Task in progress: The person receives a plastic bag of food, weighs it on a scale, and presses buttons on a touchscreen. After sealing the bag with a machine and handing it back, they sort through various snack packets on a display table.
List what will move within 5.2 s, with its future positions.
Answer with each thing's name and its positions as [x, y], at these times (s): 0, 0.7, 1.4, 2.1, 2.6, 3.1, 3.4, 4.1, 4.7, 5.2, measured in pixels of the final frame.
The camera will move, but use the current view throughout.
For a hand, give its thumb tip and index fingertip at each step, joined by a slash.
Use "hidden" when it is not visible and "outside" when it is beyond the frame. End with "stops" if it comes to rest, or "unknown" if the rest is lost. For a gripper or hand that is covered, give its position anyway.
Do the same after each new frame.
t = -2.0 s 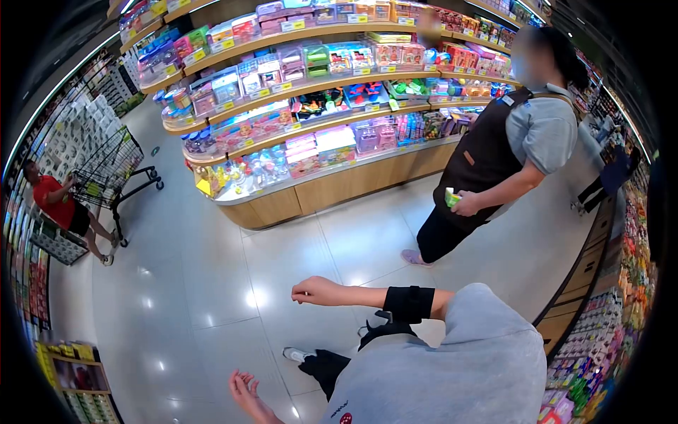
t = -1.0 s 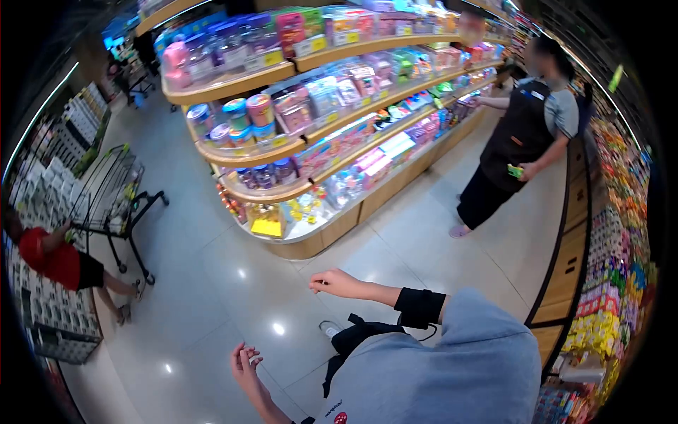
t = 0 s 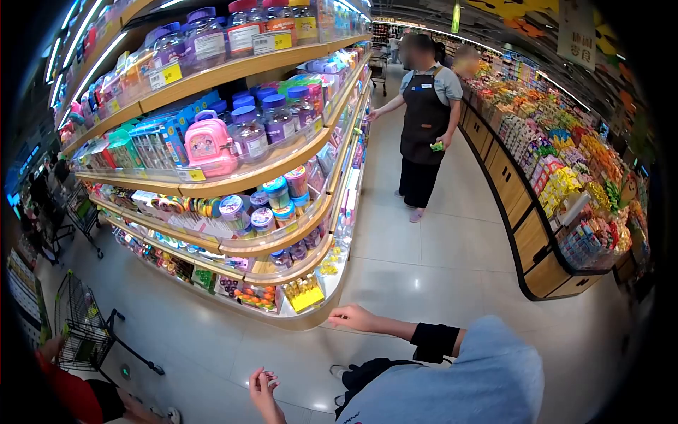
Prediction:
left hand: [264, 376]/[262, 370] [139, 354]/[128, 353] [87, 322]/[84, 318] [65, 262]/[65, 258] [64, 241]/[64, 237] [72, 218]/[73, 214] [73, 200]/[74, 197] [95, 166]/[97, 163] [107, 137]/[107, 136] [101, 121]/[102, 119]
right hand: [331, 321]/[331, 323] [168, 304]/[171, 309] [105, 283]/[108, 286] [86, 246]/[87, 249] [77, 226]/[79, 227] [85, 207]/[87, 209] [86, 191]/[87, 192] [104, 162]/[105, 164] [123, 144]/[124, 145] [124, 140]/[124, 141]

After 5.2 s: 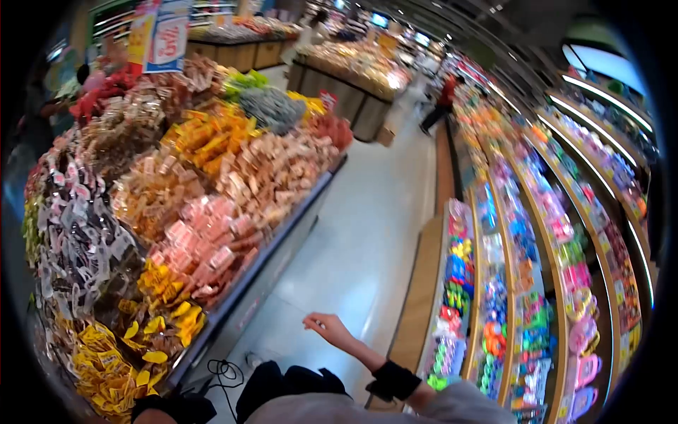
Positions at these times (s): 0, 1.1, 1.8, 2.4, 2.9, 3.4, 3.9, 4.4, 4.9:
yellow-topped clear snack packet: hidden hidden hidden [130, 322] [130, 322] [151, 354] [135, 323] [163, 252] [165, 235]
right hand: [306, 322]/[305, 322] [264, 257]/[263, 261] [230, 272]/[231, 275] [229, 274]/[233, 277] [210, 269]/[211, 272] [185, 313]/[188, 315] [153, 307]/[149, 298] [162, 247]/[160, 244] [170, 232]/[174, 235]

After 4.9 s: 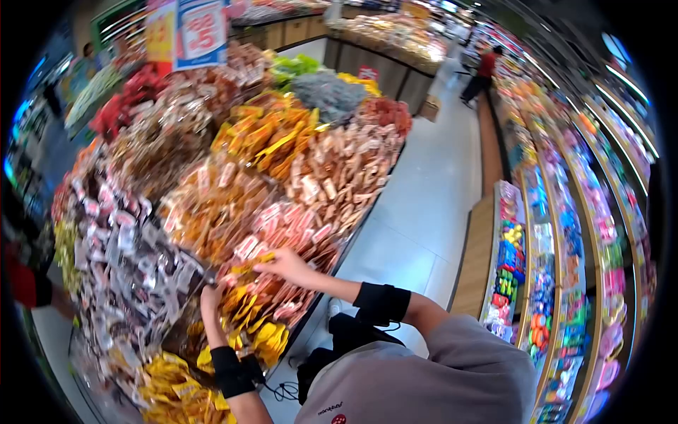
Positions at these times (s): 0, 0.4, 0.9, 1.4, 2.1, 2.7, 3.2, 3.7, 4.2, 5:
yellow-topped clear snack packet: [250, 271] [268, 268] [280, 277] [285, 281] [280, 311] [264, 312] [294, 310] [287, 324] [229, 317] [210, 309]
yellow-topped clear snack packet: [200, 321] [202, 313] [205, 303] [212, 333] [279, 315] [268, 310] [275, 312] [275, 329] [232, 315] [220, 303]
left hand: [223, 281]/[218, 286] [226, 288]/[216, 292] [204, 300]/[199, 290] [183, 329]/[184, 337] [260, 310]/[257, 314] [244, 321]/[247, 309] [272, 304]/[285, 296] [298, 335]/[288, 326] [196, 337]/[194, 333] [227, 315]/[225, 311]
right hand: [256, 267]/[258, 267] [274, 269]/[271, 267] [286, 275]/[282, 270] [292, 277]/[287, 270] [277, 311]/[264, 300] [260, 307]/[251, 300] [288, 303]/[288, 281] [301, 329]/[286, 313] [240, 322]/[233, 306] [214, 304]/[198, 305]

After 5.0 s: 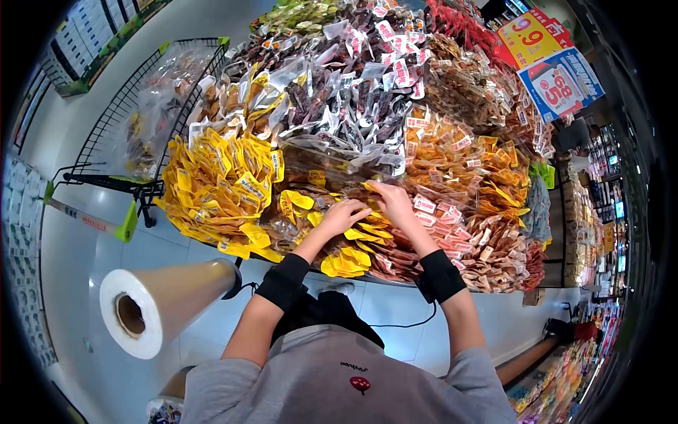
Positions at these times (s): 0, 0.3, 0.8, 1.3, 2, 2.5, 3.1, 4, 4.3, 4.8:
yellow-topped clear snack packet: [293, 208] [293, 208] [293, 208] [294, 206] [359, 227] [401, 258] [356, 252] [363, 259] hidden hidden
yellow-topped clear snack pouch: hidden hidden hidden hidden hidden [296, 209] [296, 209] [315, 197] [386, 230] [437, 257]
left hand: [367, 213]/[365, 208] [360, 205]/[360, 202] [357, 195]/[351, 189] [305, 208]/[305, 202] [355, 219]/[350, 212] [350, 224]/[348, 217] [335, 244]/[336, 230] [318, 186]/[313, 185] [377, 198]/[375, 196] [426, 244]/[426, 236]
right hand: [376, 197]/[370, 182] [379, 197]/[372, 185] [375, 194]/[368, 182] [378, 201]/[383, 184] [394, 232]/[388, 220] [410, 265]/[409, 257] [374, 261]/[366, 248] [398, 266]/[399, 259] [426, 256]/[408, 239] [431, 283]/[432, 268]

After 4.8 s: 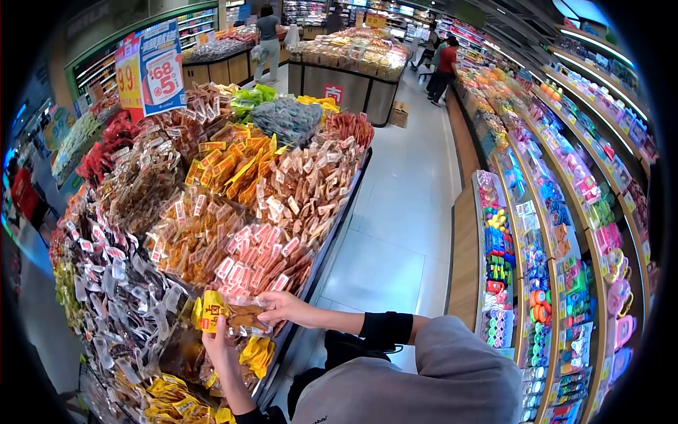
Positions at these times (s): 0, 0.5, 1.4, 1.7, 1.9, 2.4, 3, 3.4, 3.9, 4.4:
yellow-topped clear snack pouch: [228, 315] [236, 311] [180, 324] [171, 342] [171, 354] [163, 368] [165, 379] [192, 393] [222, 394] [222, 394]
left hand: [218, 318]/[216, 312] [225, 313]/[226, 312] [200, 323]/[196, 311] [195, 340]/[187, 327] [207, 351]/[202, 347] [203, 361]/[200, 361] [194, 376]/[188, 376] [232, 387]/[216, 386] [295, 405]/[290, 402] outside
right hand: [260, 317]/[253, 307] [265, 321]/[261, 312] [238, 324]/[228, 318] [216, 327]/[204, 312] [189, 342]/[176, 325] [176, 354]/[168, 344] [187, 340]/[182, 339] [237, 360]/[236, 365] [288, 405]/[288, 403] [353, 413]/[347, 409]

